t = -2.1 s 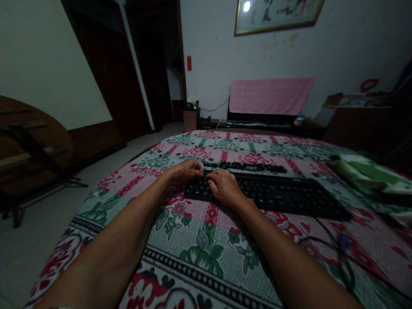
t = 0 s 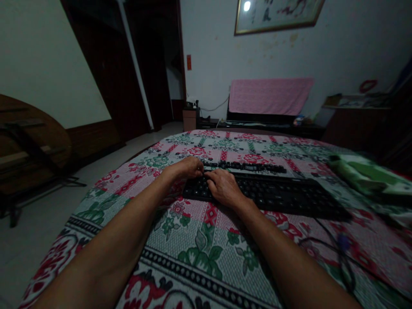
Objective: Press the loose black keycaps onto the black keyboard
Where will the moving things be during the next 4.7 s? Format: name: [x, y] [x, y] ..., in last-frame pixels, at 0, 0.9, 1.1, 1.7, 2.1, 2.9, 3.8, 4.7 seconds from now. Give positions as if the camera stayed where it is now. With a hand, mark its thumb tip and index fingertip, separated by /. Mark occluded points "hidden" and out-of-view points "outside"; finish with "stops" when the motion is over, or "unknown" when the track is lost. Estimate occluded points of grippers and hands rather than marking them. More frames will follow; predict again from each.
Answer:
left hand: [200, 174]/[203, 174] [200, 174]/[202, 175] [200, 174]/[202, 174] [200, 174]/[202, 174] [200, 174]/[202, 174] [202, 174]/[201, 175] [200, 162]/[200, 160] [202, 165]/[202, 162]
right hand: [209, 181]/[205, 176] [209, 181]/[204, 177] [208, 181]/[204, 177] [208, 181]/[205, 177] [209, 181]/[204, 177] [209, 181]/[205, 178] [230, 175]/[224, 173] [228, 176]/[223, 174]

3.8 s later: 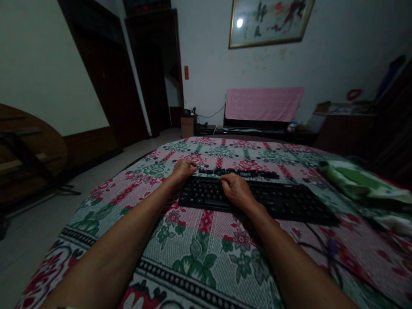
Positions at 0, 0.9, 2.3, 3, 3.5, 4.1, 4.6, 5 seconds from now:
black keycap: hidden [197, 169] [204, 181] stops
left hand: [196, 169]/[196, 167] [198, 172]/[199, 169] [201, 184]/[204, 181] stops
right hand: [224, 181]/[219, 179] [223, 183]/[218, 181] [210, 189]/[206, 184] stops

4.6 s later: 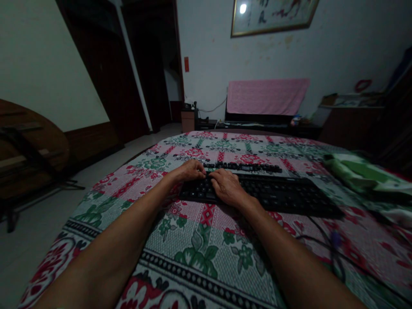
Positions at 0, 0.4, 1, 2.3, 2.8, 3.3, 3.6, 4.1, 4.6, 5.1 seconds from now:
black keycap: hidden hidden hidden [201, 166] [205, 172] [205, 173] [210, 174] stops
left hand: [203, 177]/[204, 175] [203, 177]/[204, 175] [202, 177]/[205, 175] [200, 167]/[202, 166] [203, 174]/[207, 172] [204, 173]/[207, 173] [206, 176]/[211, 175] stops
right hand: [213, 181]/[208, 177] [212, 181]/[206, 177] [212, 182]/[205, 177] [223, 177]/[218, 176] [223, 177]/[218, 175] [223, 178]/[218, 175] [223, 178]/[218, 176] [223, 178]/[217, 176] [222, 179]/[212, 175] [221, 181]/[211, 175]

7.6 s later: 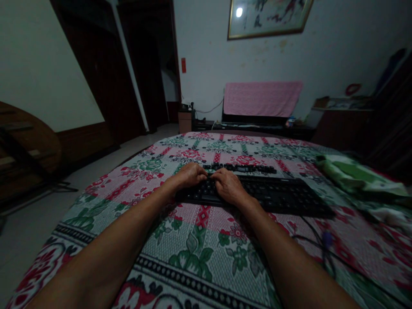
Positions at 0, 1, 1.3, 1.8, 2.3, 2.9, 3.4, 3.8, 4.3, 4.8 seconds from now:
black keycap: hidden hidden [204, 166] [205, 166] [209, 172] [212, 176] [212, 177] [212, 178] [211, 179] hidden
left hand: [204, 178]/[208, 178] [203, 178]/[207, 178] [202, 167]/[203, 163] [203, 169]/[205, 164] [206, 172]/[208, 172] [208, 178]/[212, 177] [208, 178]/[213, 179] [209, 177]/[211, 178] [209, 179]/[210, 177] [210, 174]/[212, 171]
right hand: [216, 180]/[210, 179] [217, 181]/[208, 177] [230, 176]/[223, 171] [229, 177]/[222, 174] [229, 177]/[221, 174] [222, 180]/[211, 175] [223, 181]/[211, 177] [223, 181]/[211, 177] [222, 182]/[212, 180] [236, 176]/[231, 173]

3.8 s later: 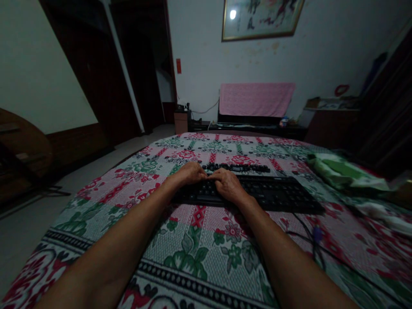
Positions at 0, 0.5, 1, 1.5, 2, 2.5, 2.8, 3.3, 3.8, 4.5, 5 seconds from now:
black keycap: hidden hidden hidden [205, 167] [205, 167] [205, 167] [206, 167] [207, 172] [207, 177] stops
left hand: [205, 177]/[207, 178] [205, 180]/[206, 177] [205, 174]/[208, 171] [198, 173]/[199, 174] [195, 172]/[196, 174] [204, 168]/[204, 162] [203, 169]/[205, 167] [205, 174]/[205, 174] [205, 179]/[206, 176] stops
right hand: [218, 181]/[207, 177] [217, 182]/[208, 180] [231, 175]/[226, 173] [228, 177]/[223, 173] [231, 176]/[225, 173] [236, 179]/[229, 176] [236, 179]/[230, 175] [231, 178]/[223, 173] [224, 183]/[215, 180] [215, 184]/[208, 179] [216, 184]/[209, 180]

